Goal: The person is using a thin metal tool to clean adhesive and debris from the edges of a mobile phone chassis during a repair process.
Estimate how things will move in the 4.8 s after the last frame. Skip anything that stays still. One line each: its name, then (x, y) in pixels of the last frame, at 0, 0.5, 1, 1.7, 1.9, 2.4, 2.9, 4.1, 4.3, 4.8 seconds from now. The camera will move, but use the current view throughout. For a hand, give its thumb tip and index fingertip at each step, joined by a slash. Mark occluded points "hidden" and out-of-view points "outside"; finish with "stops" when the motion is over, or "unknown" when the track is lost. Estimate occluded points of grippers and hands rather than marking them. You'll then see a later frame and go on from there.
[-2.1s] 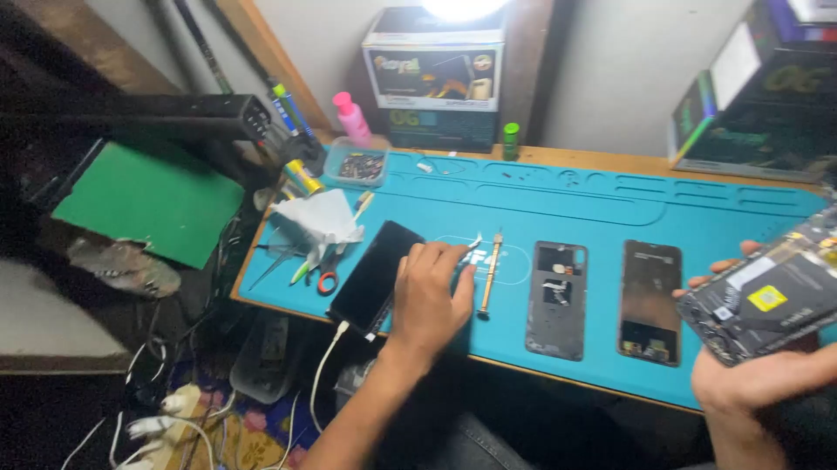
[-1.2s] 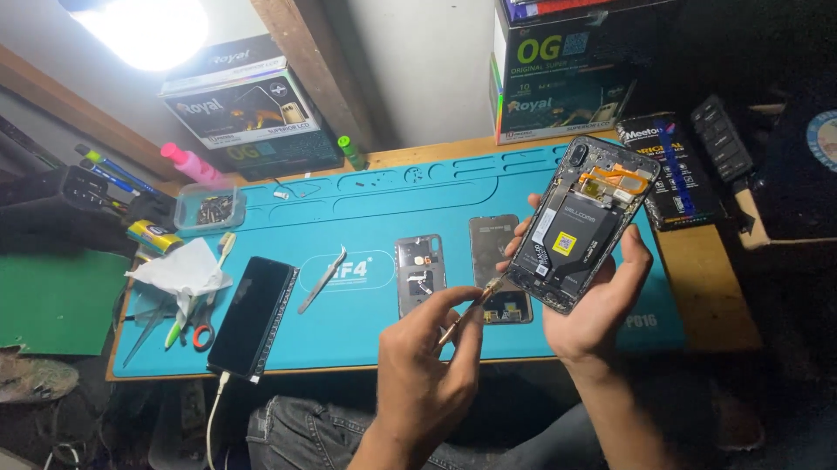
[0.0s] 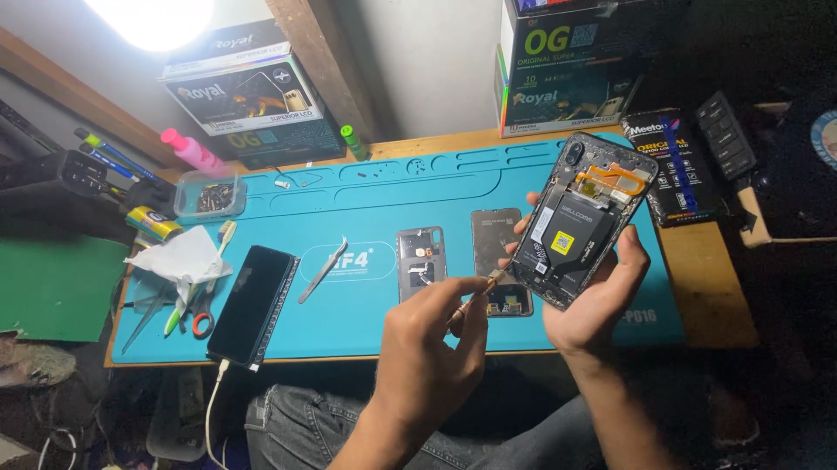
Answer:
opened phone chassis with battery: (581, 222) (570, 230) (575, 230) (563, 234) (564, 236) (567, 233) (565, 234) (551, 227) (550, 228) (565, 227)
thin gold metal screwdriver: (476, 296) (486, 288) (487, 288) (480, 289) (473, 301) (472, 300) (472, 301) (468, 292) (461, 285) (421, 280)
small black plastic speaker cover: (540, 286) (533, 292) (536, 290) (528, 295) (528, 297) (530, 294) (530, 297) (518, 289) (518, 291) (531, 292)
black flex cable with white label: (539, 243) (529, 250) (533, 251) (523, 256) (524, 257) (526, 254) (524, 255) (513, 248) (512, 249) (527, 246)
left hand: (485, 302)/(486, 292) (485, 297)/(473, 309) (486, 305)/(467, 327) (474, 303)/(460, 321) (489, 310)/(468, 297) (494, 305)/(473, 289) (493, 307)/(474, 287) (480, 302)/(474, 303) (458, 300)/(457, 266) (404, 293)/(401, 304)
right hand: (630, 229)/(550, 193) (616, 243)/(533, 207) (619, 249)/(542, 203) (604, 253)/(525, 214) (604, 255)/(529, 214) (611, 250)/(532, 210) (605, 253)/(529, 212) (590, 240)/(517, 210) (589, 239)/(518, 211) (612, 227)/(529, 200)

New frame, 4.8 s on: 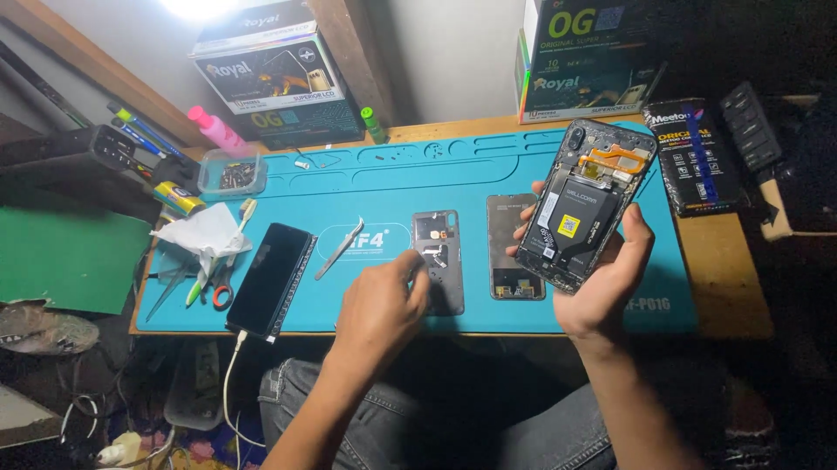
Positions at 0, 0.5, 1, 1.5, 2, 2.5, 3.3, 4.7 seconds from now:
opened phone chassis with battery: (583, 208) (583, 201) (564, 201) (571, 209) (566, 211) (539, 217) (551, 211) (559, 210)
thin gold metal screwdriver: (437, 258) (404, 254) (376, 251) stops
small black plastic speaker cover: (547, 272) (547, 265) (532, 266) (551, 278) (569, 287) (565, 286) (558, 284) (552, 280)
black flex cable with white label: (544, 226) (545, 221) (529, 220) (535, 230) (533, 233) (515, 234) (521, 234) (526, 234)
left hand: (419, 272)/(416, 283) (384, 248)/(391, 214) (450, 253)/(449, 235) (520, 279)/(520, 258) (566, 304)/(569, 277) (558, 302)/(553, 292) (553, 288)/(556, 277) (524, 289)/(513, 260)
right hand: (632, 208)/(548, 181) (630, 201)/(544, 180) (609, 195)/(519, 185) (619, 199)/(523, 193) (617, 198)/(525, 193) (583, 204)/(528, 194) (600, 198)/(515, 199) (607, 196)/(529, 184)

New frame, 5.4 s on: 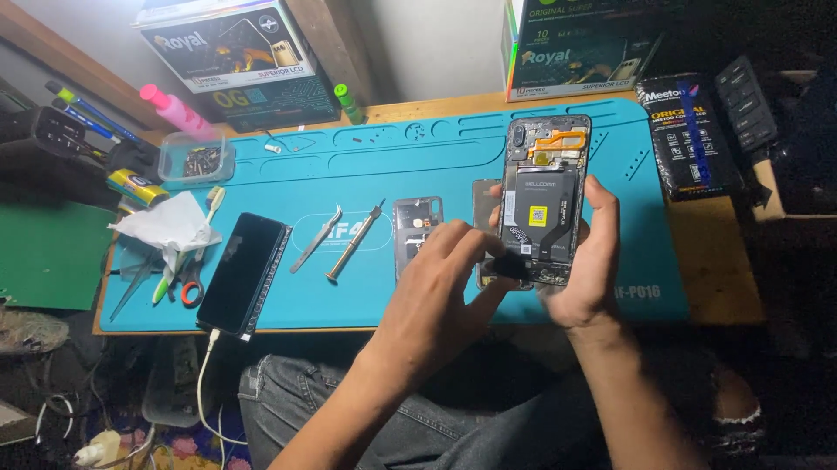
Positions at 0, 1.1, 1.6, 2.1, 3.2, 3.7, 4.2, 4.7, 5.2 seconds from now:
opened phone chassis with battery: (543, 200) (531, 206) (518, 214) (548, 201) (525, 211) (523, 210) (565, 192) (566, 186) (502, 228)
small black plastic speaker cover: (539, 272) hidden hidden (542, 270) hidden hidden (545, 259) (509, 241) (426, 205)
black flex cable with white label: (510, 225) (502, 214) (509, 216) (516, 219) hidden hidden (530, 211) (518, 200) (478, 195)
left hand: (507, 284)/(493, 261) (548, 290)/(548, 274) (542, 281)/(542, 274) (503, 283)/(511, 259) (547, 285)/(542, 276) (542, 279)/(542, 266) (496, 268)/(501, 272) (513, 252)/(524, 256) (414, 212)/(439, 211)
right hand: (590, 181)/(510, 171) (575, 187)/(504, 182) (575, 169)/(507, 182) (593, 174)/(514, 179) (576, 149)/(514, 191) (573, 152)/(513, 179) (613, 174)/(519, 177) (611, 191)/(531, 165) (586, 161)/(460, 178)

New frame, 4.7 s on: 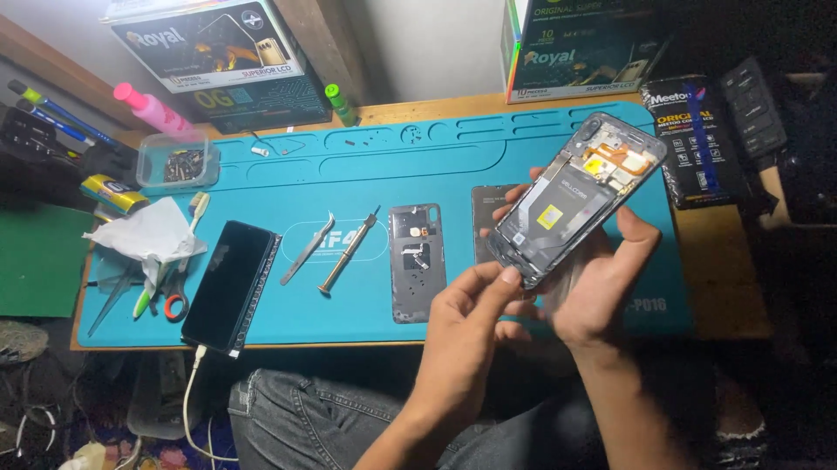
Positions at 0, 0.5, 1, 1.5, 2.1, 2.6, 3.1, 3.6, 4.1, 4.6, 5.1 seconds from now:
opened phone chassis with battery: (573, 201) (505, 247) (484, 294) (415, 330) (387, 329) (385, 334) (389, 337) (395, 345) (397, 368) (394, 258) (414, 262)
small black plastic speaker cover: (511, 258) (423, 222) (446, 231) hidden hidden hidden hidden hidden hidden (336, 302) (401, 338)
black flex cable with white label: (522, 215) (479, 212) (484, 259) (415, 303) (385, 309) (382, 314) (382, 322) (382, 326) (378, 343) (371, 270) (387, 287)
left hand: (515, 270)/(527, 272) (411, 230)/(437, 226) (417, 245)/(414, 218) (359, 283)/(363, 254) (327, 282)/(328, 267) (332, 284)/(332, 273) (351, 278)/(347, 279) (347, 284)/(347, 275) (337, 308)/(334, 300) (324, 272)/(324, 279) (373, 313)/(382, 324)
right hand: (622, 209)/(535, 178) (596, 177)/(460, 194) (483, 223)/(431, 233) (404, 284)/(383, 269) (370, 287)/(357, 277) (366, 289)/(357, 280) (364, 287)/(356, 280) (372, 289)/(364, 278) (375, 300)/(341, 335) (492, 239)/(373, 260) (465, 254)/(371, 264)

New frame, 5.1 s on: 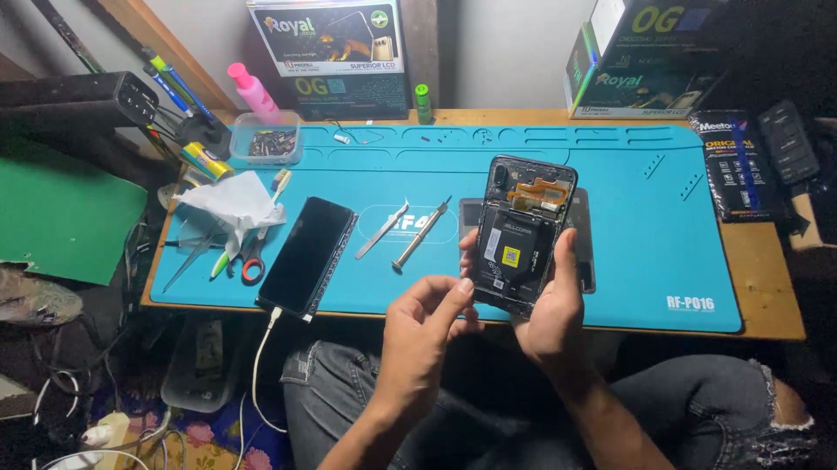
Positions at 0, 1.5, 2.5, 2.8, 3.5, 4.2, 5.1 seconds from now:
opened phone chassis with battery: (521, 235) (568, 232) (575, 238) (572, 240) (579, 235) (617, 222) (613, 214)
small black plastic speaker cover: (502, 302) (577, 291) (586, 288) (584, 290) (622, 295) (547, 257) (416, 190)
black flex cable with white label: (492, 256) (549, 248) (554, 251) (551, 254) (558, 252) (594, 239) (587, 227)
left hand: (470, 282)/(473, 294) (572, 297)/(575, 280) (589, 303)/(590, 278) (598, 303)/(590, 275) (604, 303)/(603, 285) (522, 264)/(511, 253) (398, 191)/(390, 180)
right hand: (573, 229)/(476, 236) (609, 202)/(533, 210) (606, 209)/(543, 216) (602, 210)/(539, 218) (619, 208)/(547, 223) (672, 201)/(575, 201) (666, 193)/(576, 188)

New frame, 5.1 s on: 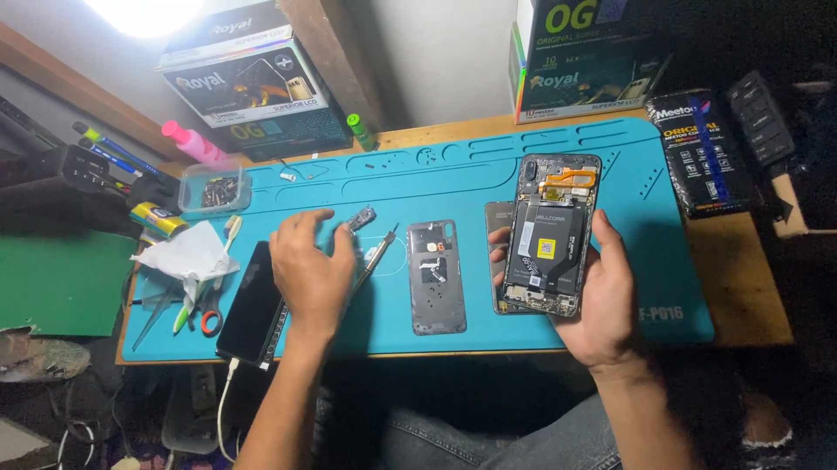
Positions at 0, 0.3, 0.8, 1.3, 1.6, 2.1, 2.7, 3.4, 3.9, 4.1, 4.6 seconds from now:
opened phone chassis with battery: (549, 235) (542, 245) (545, 259) (572, 250) (570, 248) (569, 247) (568, 253) (604, 238) (682, 223) (673, 221) (674, 220)
black flex cable with white label: (524, 252) (517, 264) (528, 272) (542, 279) (549, 271) (553, 272) (551, 284) (537, 325) (453, 293) (494, 260) (527, 265)
left hand: (341, 228)/(332, 217) (486, 265)/(468, 237) (540, 286)/(511, 241) (499, 308)/(508, 297) (523, 331)/(542, 301) (525, 332)/(547, 307) (534, 320)/(543, 327) (534, 350)/(534, 356) (455, 321)/(462, 318) (489, 301)/(494, 298) (522, 321)/(524, 316)
right hand: (599, 209)/(512, 209) (585, 222)/(506, 218) (541, 253)/(525, 234) (561, 246)/(525, 224) (565, 236)/(529, 232) (564, 237)/(531, 237) (568, 238)/(533, 232) (667, 219)/(586, 196) (749, 211)/(667, 180) (736, 211)/(662, 182) (742, 207)/(663, 180)

